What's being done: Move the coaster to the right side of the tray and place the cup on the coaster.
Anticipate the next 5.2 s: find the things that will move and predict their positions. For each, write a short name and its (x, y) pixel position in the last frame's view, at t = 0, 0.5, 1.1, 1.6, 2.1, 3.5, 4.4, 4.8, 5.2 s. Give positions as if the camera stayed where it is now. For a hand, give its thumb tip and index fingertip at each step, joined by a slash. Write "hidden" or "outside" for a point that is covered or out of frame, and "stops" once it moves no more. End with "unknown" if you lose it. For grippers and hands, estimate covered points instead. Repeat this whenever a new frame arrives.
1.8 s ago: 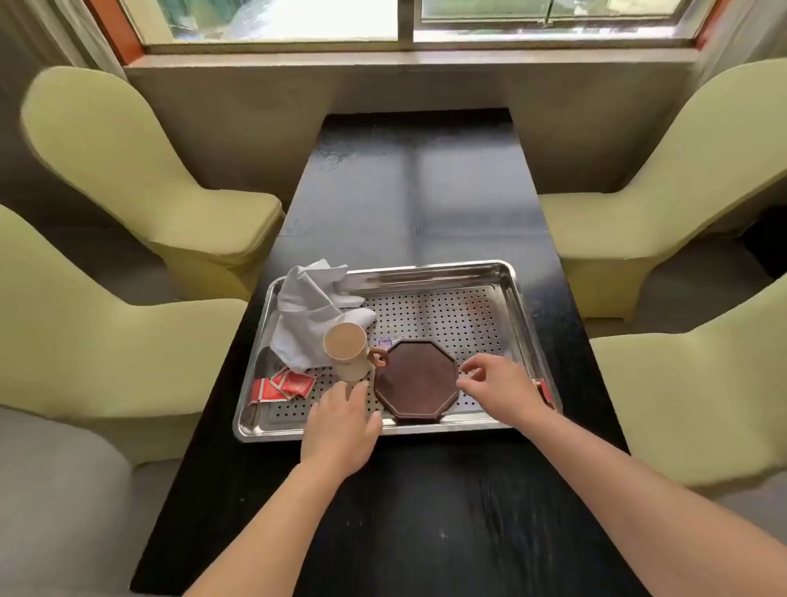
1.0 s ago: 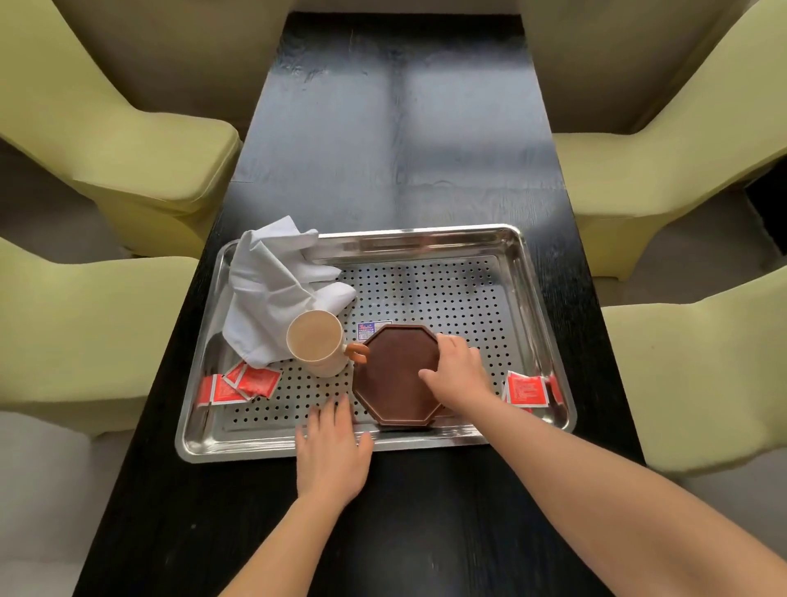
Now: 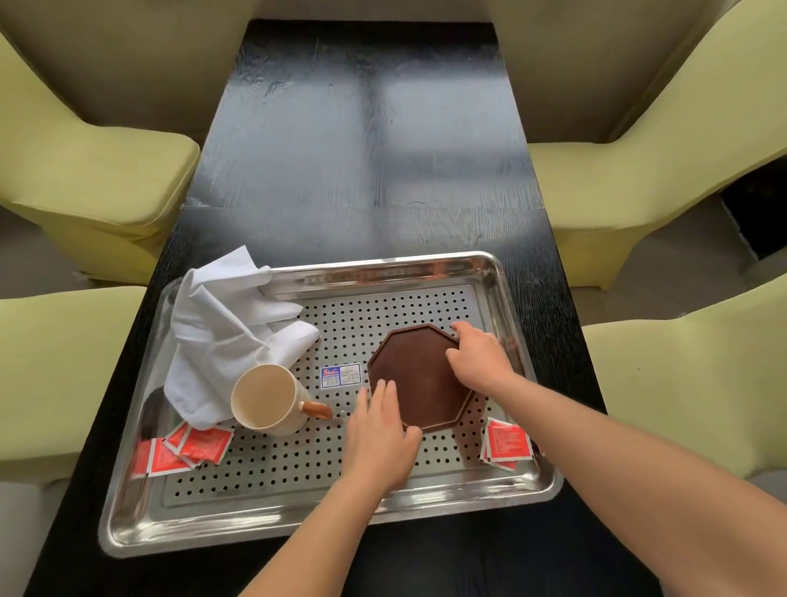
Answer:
dark brown octagonal coaster: (419, 377) (421, 374) (437, 335) (440, 329) (435, 336) stops
beige cup with brown handle: (271, 400) (271, 400) (271, 400) (271, 400) (271, 400) (421, 320) (418, 324) (417, 324) (446, 321)
left hand: (409, 420)/(386, 374) (400, 413)/(380, 378) (421, 374)/(401, 348) (421, 378)/(399, 335) (318, 497)/(308, 469) (295, 495)/(281, 462) (290, 497)/(277, 465) (281, 503)/(274, 475) (286, 499)/(279, 471)
right hand: (455, 346)/(455, 326) (457, 352)/(458, 341) (481, 323)/(473, 315) (484, 329)/(474, 312) (428, 380)/(430, 357) (441, 348)/(443, 356) (447, 388)/(454, 380) (433, 344)/(438, 352) (468, 341)/(468, 357)

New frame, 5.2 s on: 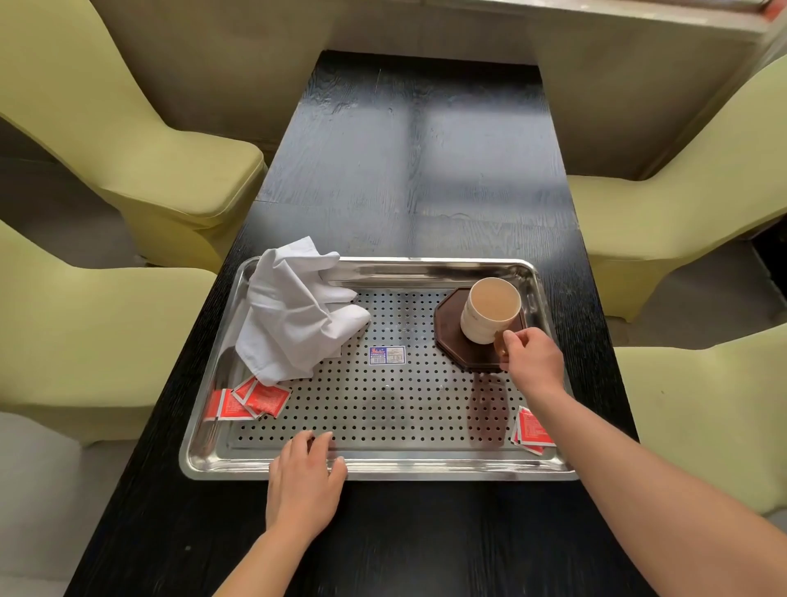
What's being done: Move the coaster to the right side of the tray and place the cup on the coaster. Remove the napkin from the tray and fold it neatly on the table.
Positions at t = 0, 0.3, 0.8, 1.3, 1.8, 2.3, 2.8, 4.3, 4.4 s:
beige cup with brown handle: (491, 310) (491, 311) (487, 257) stops
white cloth napkin: (293, 311) (293, 311) (293, 311) (289, 310) (310, 283) (340, 241) (392, 227) (402, 468) (403, 470)
perforated steel tray: (385, 364) (385, 364) (385, 364) (385, 364) (384, 365) (388, 356) (393, 319) (395, 291) (395, 291)
left hand: (337, 452)/(329, 430) (336, 451)/(329, 430) (335, 450)/(323, 423) (362, 479)/(361, 452) (361, 478)/(363, 454) (365, 466)/(367, 444) (372, 418)/(374, 402) (310, 439)/(352, 448) (326, 475)/(337, 473)
right hand: (509, 330)/(507, 345) (508, 333)/(507, 340) (410, 352)/(413, 346) (306, 331)/(320, 320) (337, 248)/(329, 240) (373, 195)/(378, 199) (437, 171)/(447, 169) (480, 442)/(481, 446) (479, 466)/(476, 463)

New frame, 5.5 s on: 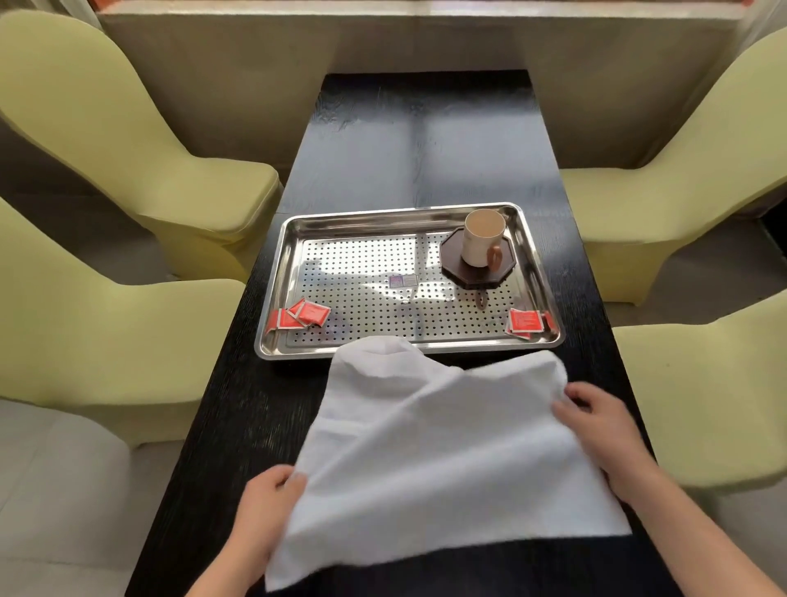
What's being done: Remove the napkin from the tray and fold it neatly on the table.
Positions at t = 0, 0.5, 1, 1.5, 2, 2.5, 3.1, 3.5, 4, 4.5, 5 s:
white cloth napkin: (437, 458) (430, 453) (425, 445) (422, 450) (428, 448) (429, 480) (421, 518) (418, 496) (418, 478) (421, 459) (421, 431)
left hand: (302, 479)/(311, 491) (312, 462)/(299, 447) (326, 381)/(324, 401) (321, 462)/(290, 446) (305, 542)/(303, 527) outside/(294, 551) outside outside/(283, 562) (286, 526)/(289, 527) (294, 457)/(301, 466) (307, 391)/(313, 396)
right hand: (552, 410)/(545, 408) (535, 413)/(553, 402) (510, 373)/(510, 375) (541, 413)/(570, 412) (555, 499)/(553, 488) (571, 551)/(574, 531) outside (579, 593)/(557, 563) (558, 531)/(555, 547) (540, 455)/(541, 452) (531, 394)/(529, 403)

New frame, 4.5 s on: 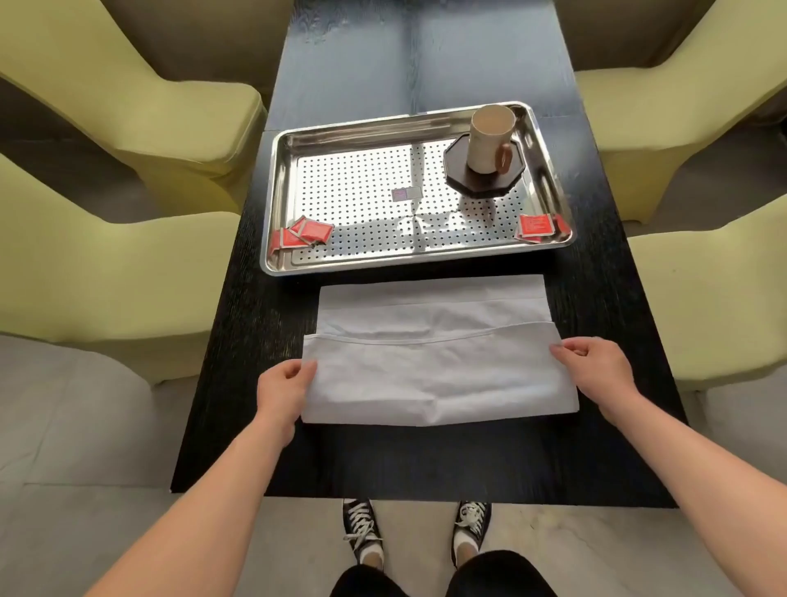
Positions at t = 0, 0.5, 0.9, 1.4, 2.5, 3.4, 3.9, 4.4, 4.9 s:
white cloth napkin: (437, 354) (435, 332) (435, 330) (434, 331) (436, 351) (440, 349) (445, 348) (474, 346) (490, 338)
left hand: (313, 360)/(321, 367) (319, 301)/(325, 306) (323, 300)/(318, 302) (339, 360)/(307, 362) (316, 397)/(311, 407) (320, 387)/(324, 378) (335, 365)/(334, 349) (408, 347)/(413, 330) (519, 349)/(524, 343)
right hand: (552, 344)/(552, 343) (542, 291)/(540, 301) (536, 287)/(538, 298) (550, 337)/(567, 336) (557, 385)/(569, 370) (437, 383)/(439, 360) (416, 303)/(419, 293) (425, 274)/(417, 305) (510, 302)/(502, 311)

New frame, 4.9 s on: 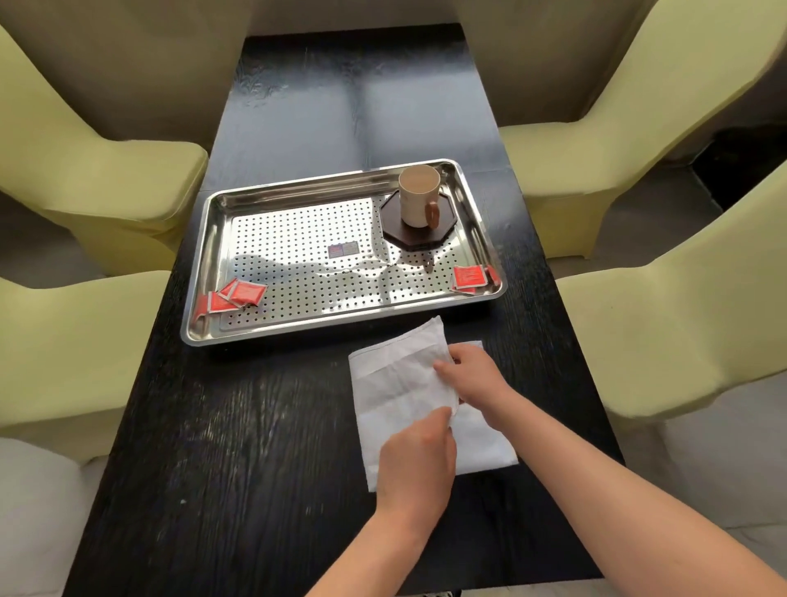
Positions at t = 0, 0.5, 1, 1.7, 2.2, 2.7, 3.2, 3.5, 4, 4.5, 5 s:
white cloth napkin: (418, 406) (436, 410) (437, 411) (436, 412) (433, 436) (432, 473) (426, 444) (427, 438) (423, 436) (426, 436) (417, 437)
left hand: (443, 420)/(451, 411) (494, 428)/(494, 424) (477, 498)/(473, 456) (393, 456)/(397, 459) (372, 483)/(378, 461) (354, 531)/(370, 515) (357, 444)/(361, 440) (359, 421)/(361, 424) (383, 437)/(377, 405) (408, 461)/(390, 415) (392, 455)/(358, 409)
right hand: (440, 364)/(431, 374) (488, 380)/(485, 385) (491, 427)/(502, 401) (505, 451)/(512, 433) (509, 477)/(499, 459) (528, 531)/(505, 504) (483, 418)/(482, 419) (481, 406)/(481, 406) (472, 418)/(466, 396) (438, 465)/(455, 408) (441, 456)/(461, 402)

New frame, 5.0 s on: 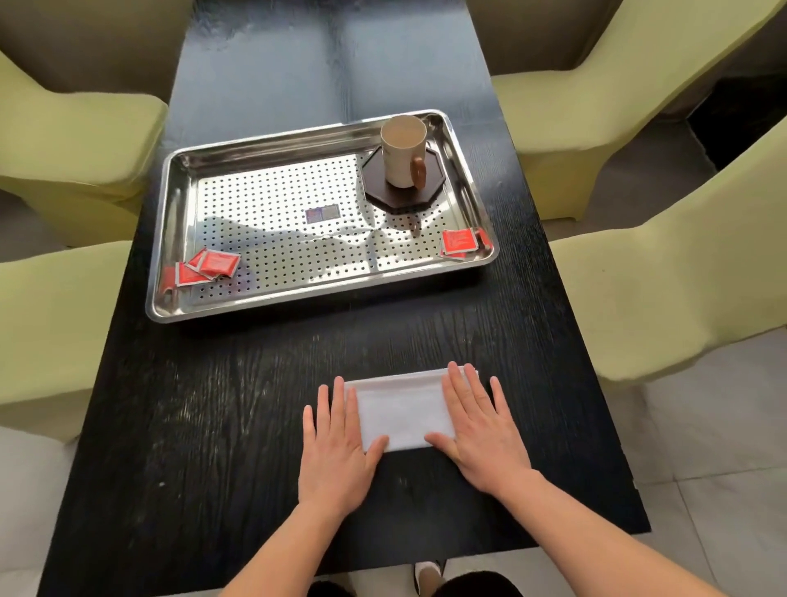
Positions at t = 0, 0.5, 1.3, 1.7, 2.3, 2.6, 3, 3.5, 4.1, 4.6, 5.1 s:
white cloth napkin: (406, 411) (413, 410) (443, 403) (449, 392) (443, 400) (445, 403) (445, 401) (422, 403) (383, 349) (276, 231) (238, 196)
left hand: (380, 430)/(343, 385) (366, 410)/(350, 430) (426, 394)/(418, 376) (464, 393)/(460, 396) (481, 467)/(472, 408) (467, 450)/(454, 399) (468, 422)/(448, 371) (351, 389)/(329, 350) (263, 377)/(234, 345) (266, 384)/(206, 340) (266, 386)/(208, 341)
right hand: (431, 430)/(450, 374) (403, 405)/(410, 373) (491, 410)/(485, 390) (493, 401)/(472, 388) (475, 405)/(480, 395) (477, 411)/(482, 399) (476, 415)/(478, 411) (443, 426)/(447, 429) (404, 352)/(412, 343) (292, 226)/(299, 211) (264, 193)/(259, 183)

